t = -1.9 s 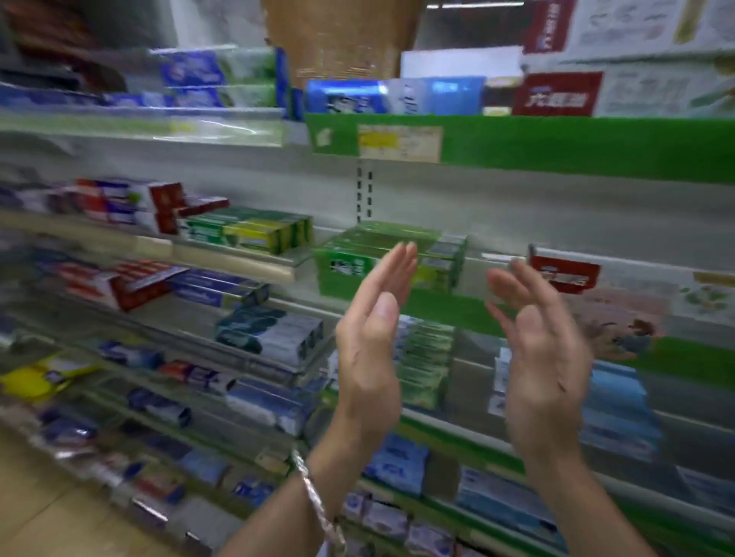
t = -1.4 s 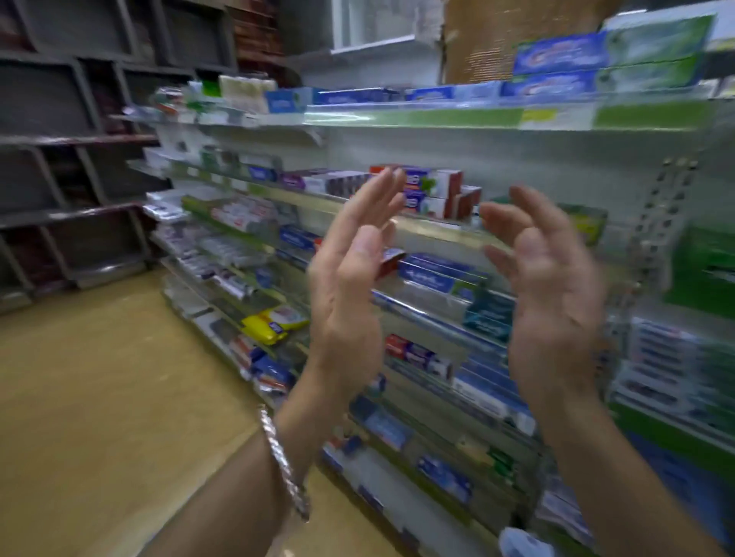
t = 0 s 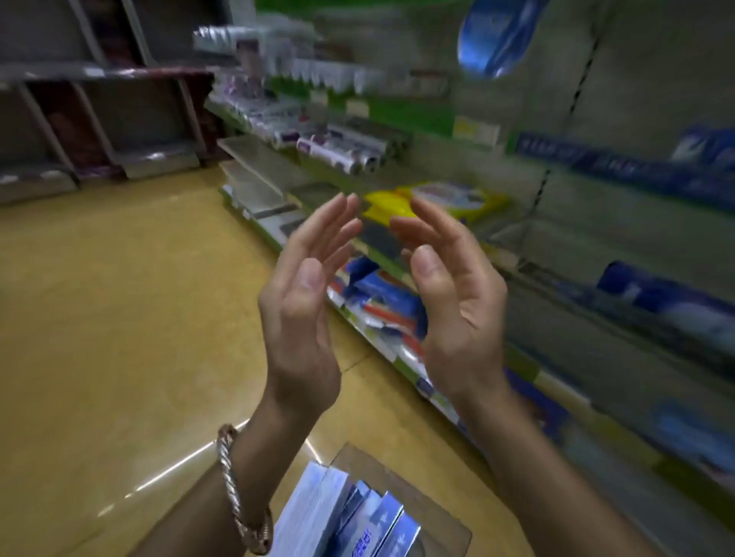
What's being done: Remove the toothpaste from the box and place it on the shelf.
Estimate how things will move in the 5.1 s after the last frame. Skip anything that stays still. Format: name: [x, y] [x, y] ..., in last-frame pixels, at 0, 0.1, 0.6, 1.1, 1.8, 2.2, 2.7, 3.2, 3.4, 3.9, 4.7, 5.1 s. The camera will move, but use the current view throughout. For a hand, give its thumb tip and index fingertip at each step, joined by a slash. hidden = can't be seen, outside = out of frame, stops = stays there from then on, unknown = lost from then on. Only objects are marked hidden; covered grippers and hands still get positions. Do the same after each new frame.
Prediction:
white and light blue toothpaste box: [296, 511] [296, 511] [296, 511] outside [367, 458] hidden hidden hidden hidden hidden hidden hidden
white and light blue toothpaste box: [324, 513] [324, 513] [324, 513] [326, 533] [415, 413] outside hidden hidden hidden hidden hidden hidden
left hand: [313, 253]/[339, 186] [321, 345]/[340, 290] [342, 478]/[326, 439] [349, 524]/[323, 464] [396, 398]/[385, 367] outside unknown
right hand: [419, 243]/[409, 193] [397, 331]/[391, 286] [365, 463]/[362, 425] [362, 474]/[363, 439] [386, 454]/[381, 396] outside unknown

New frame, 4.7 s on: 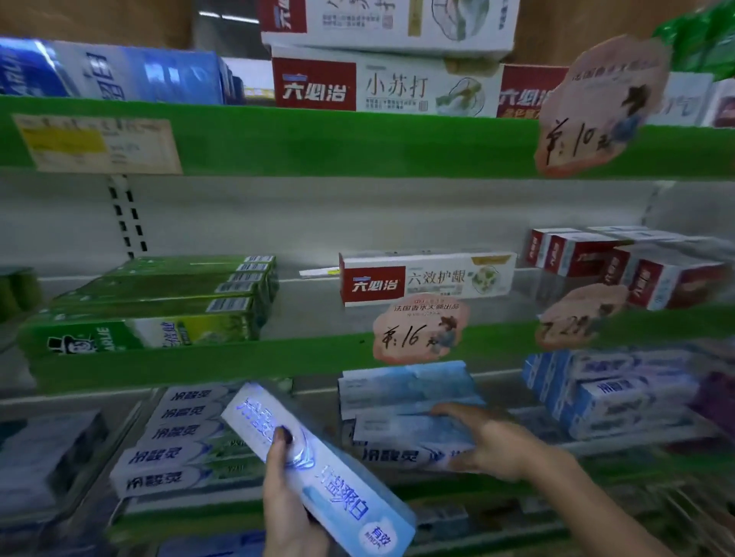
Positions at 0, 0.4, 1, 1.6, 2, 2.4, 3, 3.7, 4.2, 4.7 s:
white and light blue toothpaste box: [318, 473] [336, 486] [401, 416] [417, 419] stops
white and light blue toothpaste box: [416, 442] [399, 435] [418, 454] stops
left hand: [281, 428]/[324, 434] [299, 452]/[327, 440] [360, 423]/[357, 409] [345, 396]/[346, 400] [350, 390]/[364, 397] [332, 367]/[364, 383] [343, 357]/[358, 371] [342, 362]/[352, 371] [426, 406]/[403, 359] unknown
right hand: [444, 462]/[425, 404] [436, 481]/[420, 435] [451, 420]/[437, 382] [458, 417]/[442, 380] [486, 378]/[464, 397] [511, 356]/[463, 367] [482, 353]/[457, 370] [505, 366]/[499, 348] [468, 410]/[437, 375] outside

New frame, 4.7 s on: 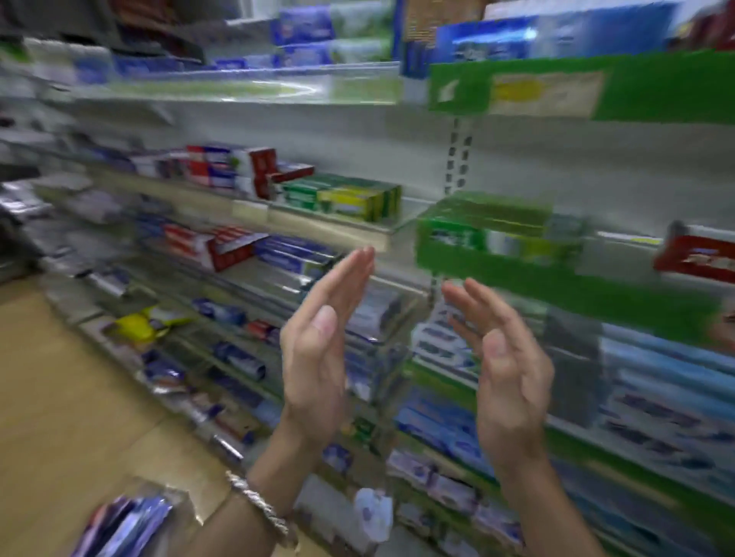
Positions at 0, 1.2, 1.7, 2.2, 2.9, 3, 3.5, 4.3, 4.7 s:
red and blue Zhonghua toothpaste box: [98, 528] [98, 528] [98, 528] [97, 515] [106, 550] [100, 549] [81, 465] outside outside
white and green toothpaste box: [132, 531] [132, 531] [132, 531] [132, 531] [133, 528] [131, 523] [121, 459] outside [33, 289]
left hand: [336, 303]/[367, 248] outside [78, 464]/[79, 455] [103, 525]/[99, 495] [122, 536]/[116, 519] [119, 530]/[111, 514] [73, 436]/[83, 441] outside outside/[11, 258]
right hand: [499, 314]/[464, 274] outside [48, 429]/[48, 419] [83, 460]/[88, 448] [126, 511]/[116, 520] [126, 509]/[122, 511] [90, 467]/[100, 455] outside outside

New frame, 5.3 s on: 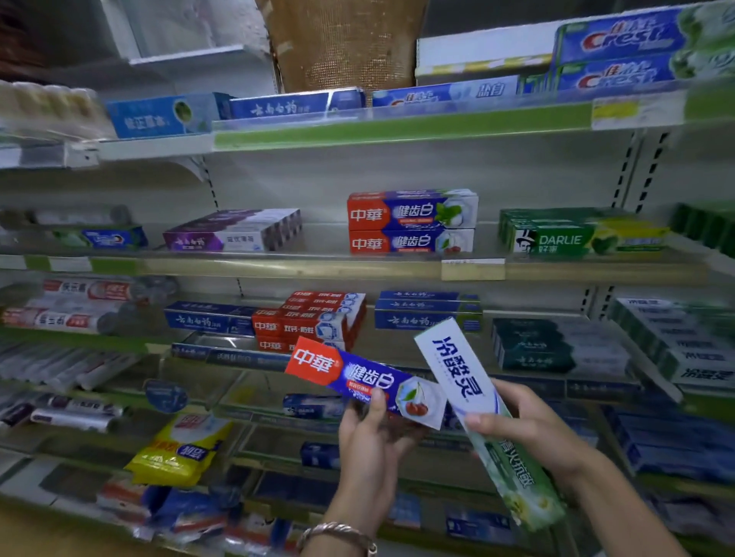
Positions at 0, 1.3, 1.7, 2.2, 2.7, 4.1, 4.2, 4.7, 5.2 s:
red and blue Zhonghua toothpaste box: [367, 382] [550, 196] [560, 175] [422, 195] [418, 197] [418, 197] [418, 197] hidden hidden
white and green toothpaste box: [490, 423] [571, 241] [411, 205] [360, 192] [352, 187] [477, 161] [579, 162] outside outside
left hand: [383, 392]/[382, 384] [514, 246]/[482, 240] [353, 205]/[357, 209] [337, 192]/[342, 189] [333, 184]/[352, 186] [411, 179]/[434, 172] [474, 171]/[481, 167] outside outside
right hand: [464, 426]/[443, 387] [614, 212]/[608, 191] [608, 172]/[606, 168] [461, 186]/[455, 178] [462, 168]/[446, 185] [469, 218]/[464, 187] [542, 226]/[536, 188] outside outside

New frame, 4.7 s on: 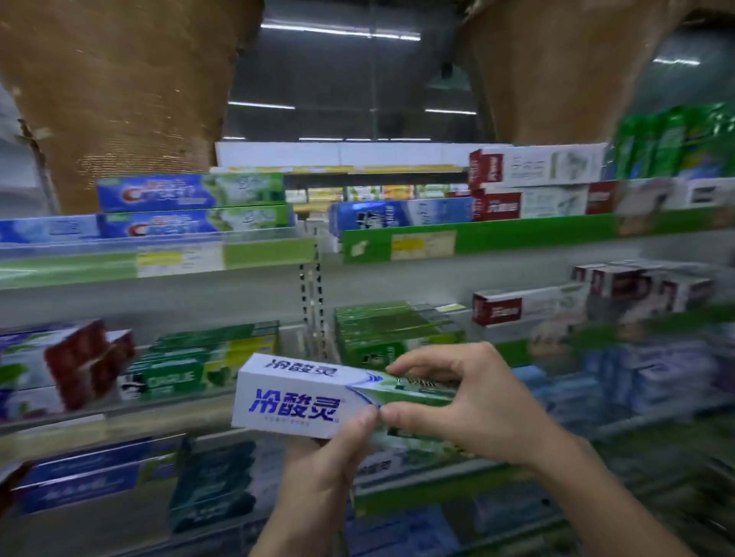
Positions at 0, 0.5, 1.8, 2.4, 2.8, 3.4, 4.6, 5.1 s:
white and green toothpaste box: [350, 402] [516, 331] [416, 417] [404, 421] [410, 421] [409, 424] stops
left hand: [391, 432]/[367, 371] [505, 323]/[475, 317] [382, 426]/[355, 416] [371, 415]/[356, 413] [368, 408]/[348, 413] [359, 414]/[362, 423] [363, 418]/[363, 415] [359, 423]/[364, 410]
right hand: [379, 411]/[382, 370] [563, 338]/[553, 316] [451, 420]/[444, 390] [446, 406]/[442, 425] [451, 409]/[444, 421] [455, 412]/[446, 418] [452, 395]/[432, 409] [452, 399]/[433, 411]

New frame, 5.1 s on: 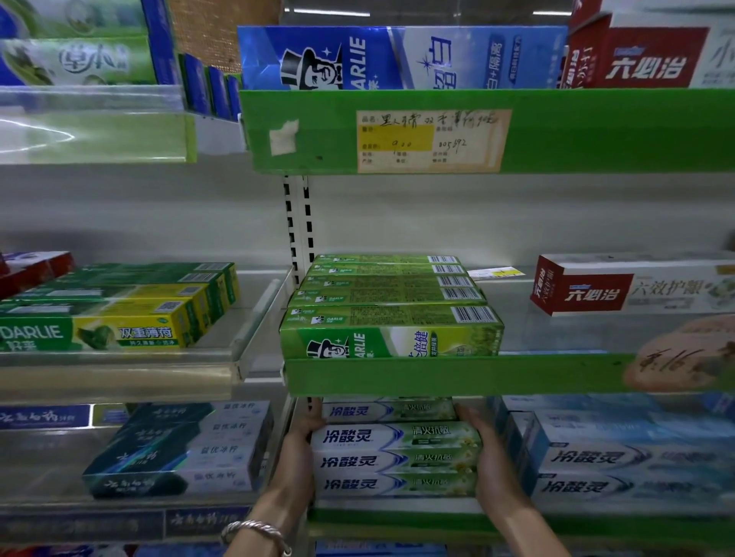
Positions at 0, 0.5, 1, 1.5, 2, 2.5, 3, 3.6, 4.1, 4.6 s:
left hand: [324, 418]/[342, 397] [308, 388]/[346, 396] [321, 491]/[365, 453] unknown
right hand: [470, 406]/[439, 416] [469, 393]/[445, 400] [464, 512]/[436, 431] unknown

